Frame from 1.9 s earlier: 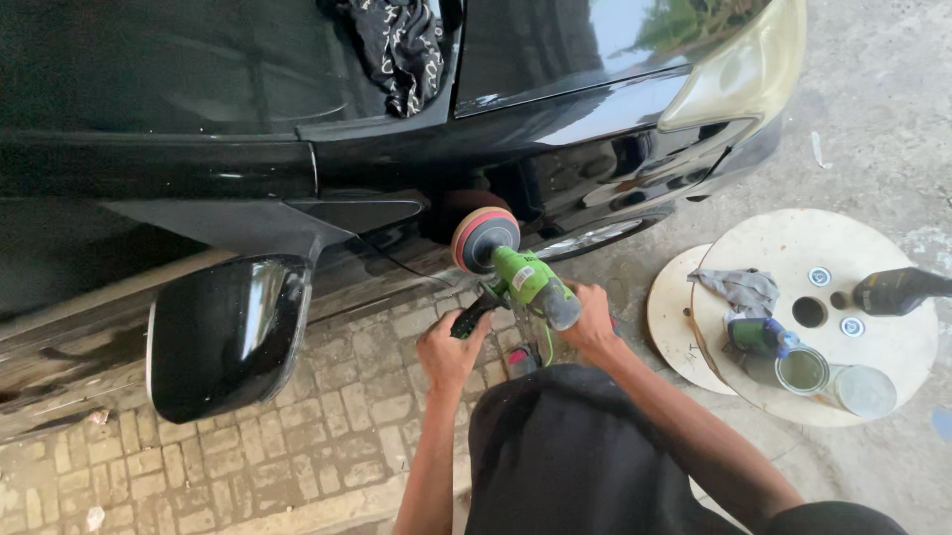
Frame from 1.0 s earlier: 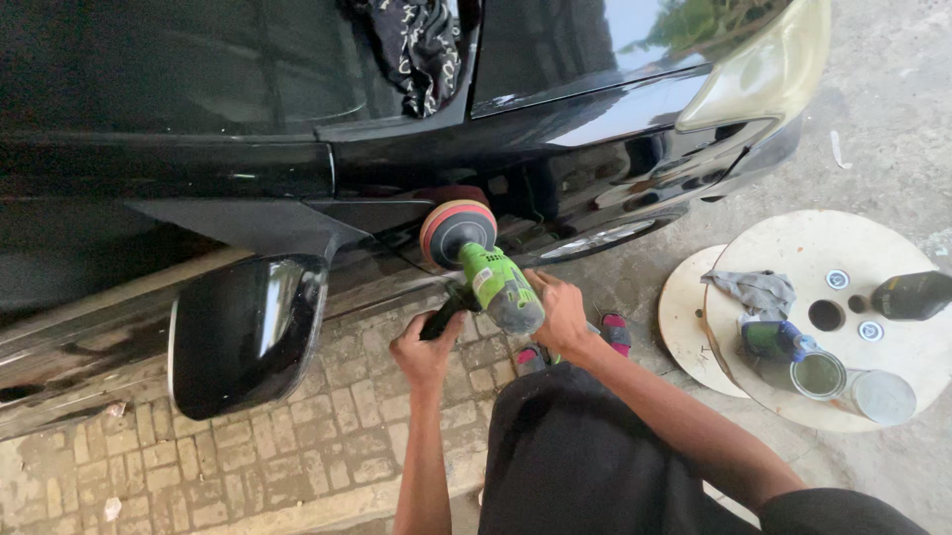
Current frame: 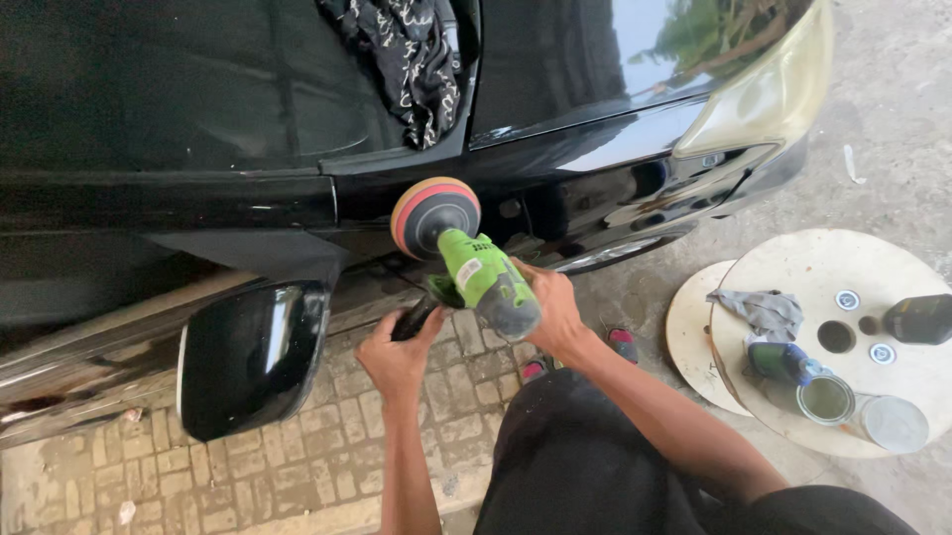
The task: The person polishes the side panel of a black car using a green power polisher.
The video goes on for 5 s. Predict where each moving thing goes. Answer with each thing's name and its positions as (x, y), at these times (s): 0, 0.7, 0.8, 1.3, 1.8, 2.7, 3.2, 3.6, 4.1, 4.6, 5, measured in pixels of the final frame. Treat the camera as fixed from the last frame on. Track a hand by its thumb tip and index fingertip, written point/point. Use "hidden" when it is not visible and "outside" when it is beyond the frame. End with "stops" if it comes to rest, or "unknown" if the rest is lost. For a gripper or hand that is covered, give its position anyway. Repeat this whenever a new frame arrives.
green power polisher: (467, 260) (489, 248) (451, 252) (501, 232) (679, 194) (423, 225) (584, 201) (716, 156) (610, 177) (400, 248) (543, 255)
left hand: (438, 309)/(413, 309) (455, 296)/(420, 295) (422, 304)/(388, 303) (473, 281)/(438, 286) (649, 225)/(595, 233) (394, 281)/(365, 287) (559, 246)/(508, 258) (689, 184)/(638, 209) (583, 218)/(540, 253) (387, 312)/(364, 330) (518, 302)/(493, 303)
right hand: (497, 306)/(502, 265) (517, 296)/(520, 262) (485, 298)/(486, 256) (531, 280)/(537, 259) (663, 238)/(678, 202) (459, 275)/(467, 238) (592, 245)/(599, 208) (705, 202)/(721, 208) (615, 224)/(629, 224) (448, 283)/(461, 263) (571, 300)/(577, 279)

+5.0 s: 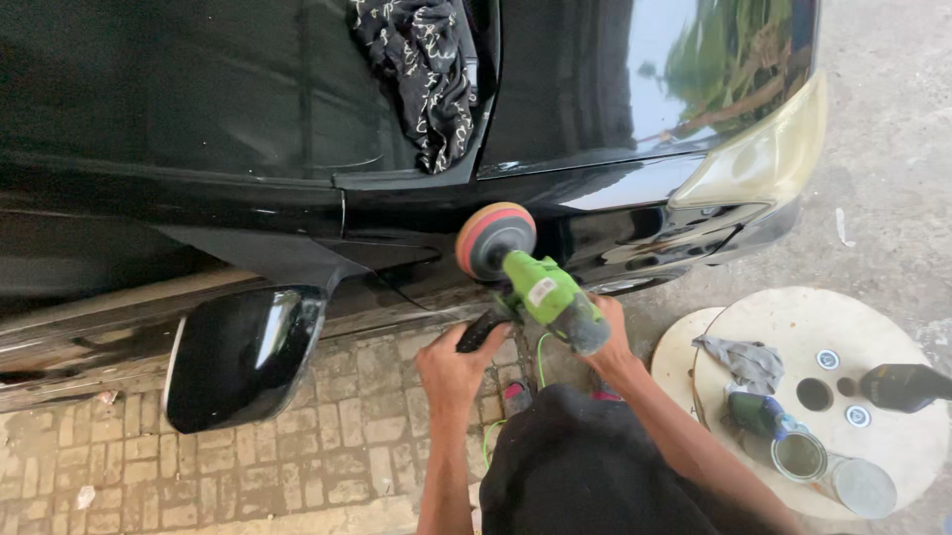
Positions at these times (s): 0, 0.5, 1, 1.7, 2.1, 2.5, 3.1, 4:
green power polisher: (533, 281) (533, 302) (431, 301) (505, 318) (423, 343) (565, 320) (519, 333) (618, 302)
left hand: (504, 326)/(479, 325) (501, 340)/(474, 343) (413, 346)/(394, 344) (480, 357)/(460, 357) (413, 383)/(399, 384) (540, 356)/(515, 358) (493, 368)/(472, 368) (593, 331)/(560, 330)
right hand: (556, 327)/(564, 306) (548, 341)/(550, 327) (463, 328)/(471, 305) (525, 351)/(532, 316) (457, 377)/(452, 334) (578, 353)/(578, 324) (533, 363)/(534, 329) (612, 333)/(617, 315)

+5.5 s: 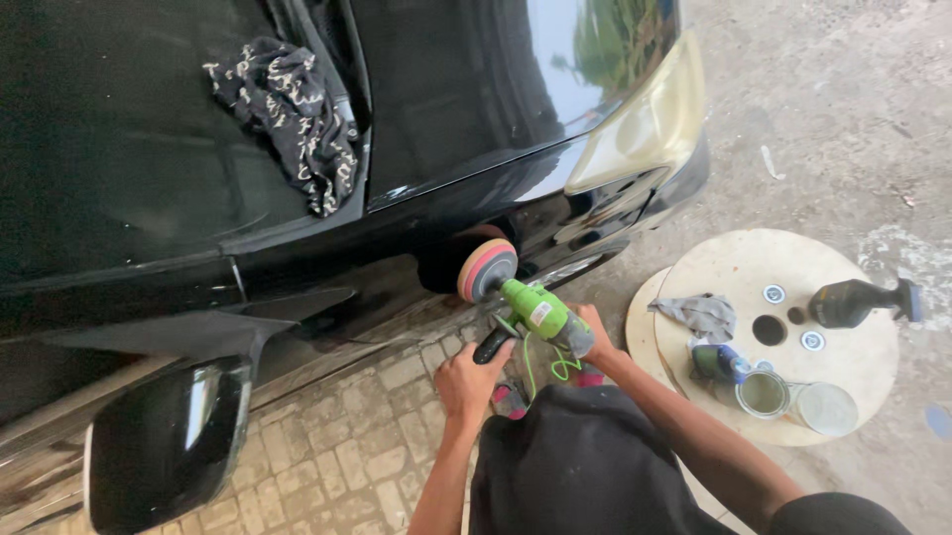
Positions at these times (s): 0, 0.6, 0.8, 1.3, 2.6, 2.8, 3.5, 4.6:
green power polisher: (530, 303) (619, 256) (572, 277) (437, 345) (524, 303) (548, 290) (550, 284) (458, 310)
left hand: (510, 343)/(480, 361) (600, 289)/(564, 290) (550, 316)/(517, 325) (413, 387)/(391, 391) (501, 341)/(472, 357) (526, 327)/(490, 345) (524, 324)/(488, 338) (431, 361)/(405, 375)
right hand: (545, 336)/(552, 325) (615, 297)/(622, 276) (576, 317)/(581, 301) (462, 380)/(460, 348) (545, 339)/(550, 325) (557, 332)/(563, 321) (557, 327)/(558, 310) (493, 346)/(498, 334)

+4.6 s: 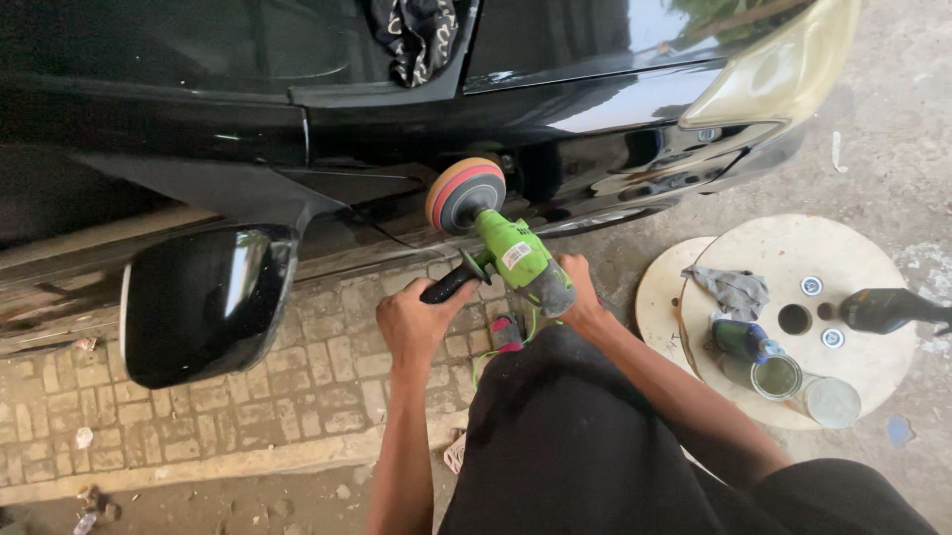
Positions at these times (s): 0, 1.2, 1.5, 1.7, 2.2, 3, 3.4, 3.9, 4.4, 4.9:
green power polisher: (506, 242) (603, 186) (506, 189) (438, 195) (554, 170) (676, 122) (494, 133) (436, 135) (672, 84) (714, 89)
left hand: (475, 286)/(442, 296) (560, 225)/(517, 218) (451, 240)/(417, 237) (382, 248)/(353, 252) (503, 221)/(460, 219) (619, 167)/(579, 154) (429, 210)/(385, 202) (379, 219)/(340, 215) (619, 131)/(579, 127) (663, 130)/(626, 121)
right hand: (528, 287)/(536, 276) (600, 243)/(612, 207) (519, 250)/(523, 227) (468, 259)/(478, 218) (570, 229)/(578, 220) (677, 169)/(686, 193) (518, 190)/(539, 175) (470, 188)/(488, 174) (676, 132)/(689, 149) (711, 141)/(716, 151)

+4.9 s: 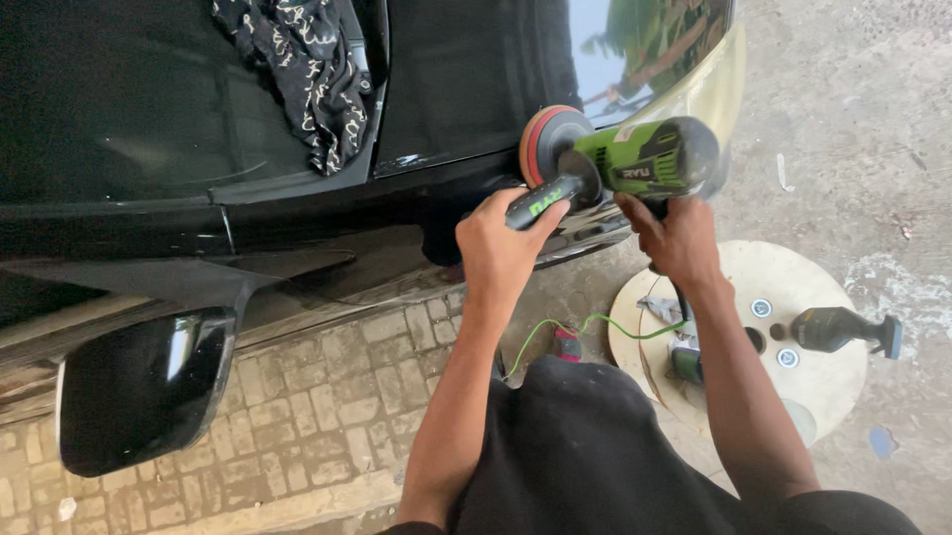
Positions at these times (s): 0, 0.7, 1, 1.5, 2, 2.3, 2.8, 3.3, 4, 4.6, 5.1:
green power polisher: (613, 158) (471, 244) (592, 238) (494, 288) (421, 313) (505, 294) (635, 256) (573, 277) (388, 333) (478, 311) (605, 267)
left hand: (562, 202)/(531, 193) (431, 319)/(396, 307) (539, 289)/(511, 268) (448, 345)/(422, 329) (389, 369)/(367, 356) (468, 346)/(446, 335) (594, 292)/(568, 282) (533, 322)/(511, 314) (365, 383)/(349, 374) (448, 360)/(428, 354) (571, 305)/(546, 300)
right hand: (623, 199)/(632, 205) (498, 292)/(506, 272) (591, 274)/(604, 257) (507, 327)/(515, 296) (449, 353)/(450, 315) (523, 333)/(524, 300) (624, 288)/(635, 270) (573, 315)/(581, 298) (416, 370)/(411, 333) (502, 346)/(500, 308) (604, 301)/(608, 286)

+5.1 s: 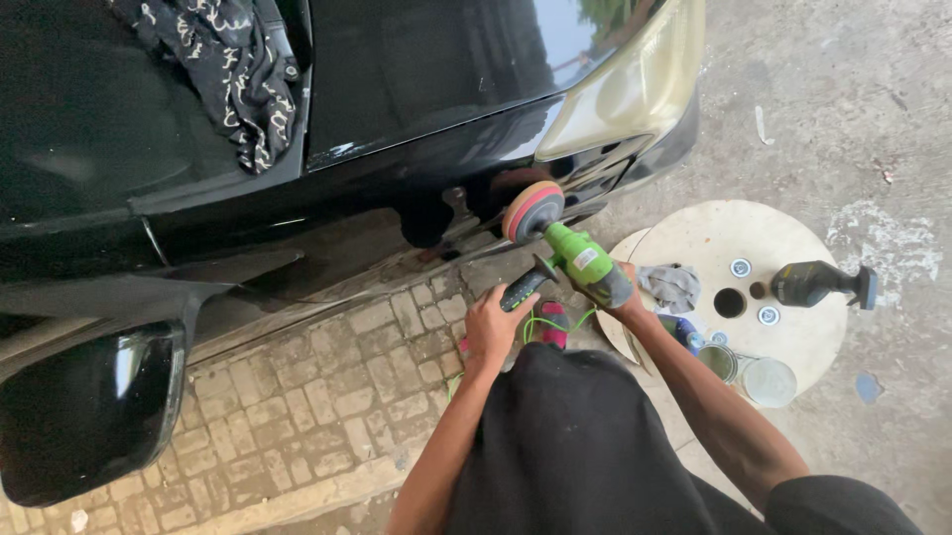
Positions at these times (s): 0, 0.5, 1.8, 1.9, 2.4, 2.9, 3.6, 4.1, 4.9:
green power polisher: (573, 253) (547, 265) (446, 293) (477, 281) (549, 247) (389, 301) (500, 258) (556, 236) (359, 290)
left hand: (535, 295)/(510, 290) (509, 309)/(488, 304) (415, 352)/(393, 349) (443, 338)/(421, 335) (499, 298)/(474, 293) (349, 368)/(329, 362) (446, 318)/(424, 311) (500, 285)/(471, 267) (313, 362)/(289, 353)
right hand: (575, 287)/(580, 272) (552, 297)/(560, 280) (472, 330)/(473, 299) (501, 318)/(503, 290) (547, 287)/(557, 268) (417, 338)/(421, 309) (508, 302)/(520, 284) (548, 279)/(567, 254) (398, 331)/(400, 301)

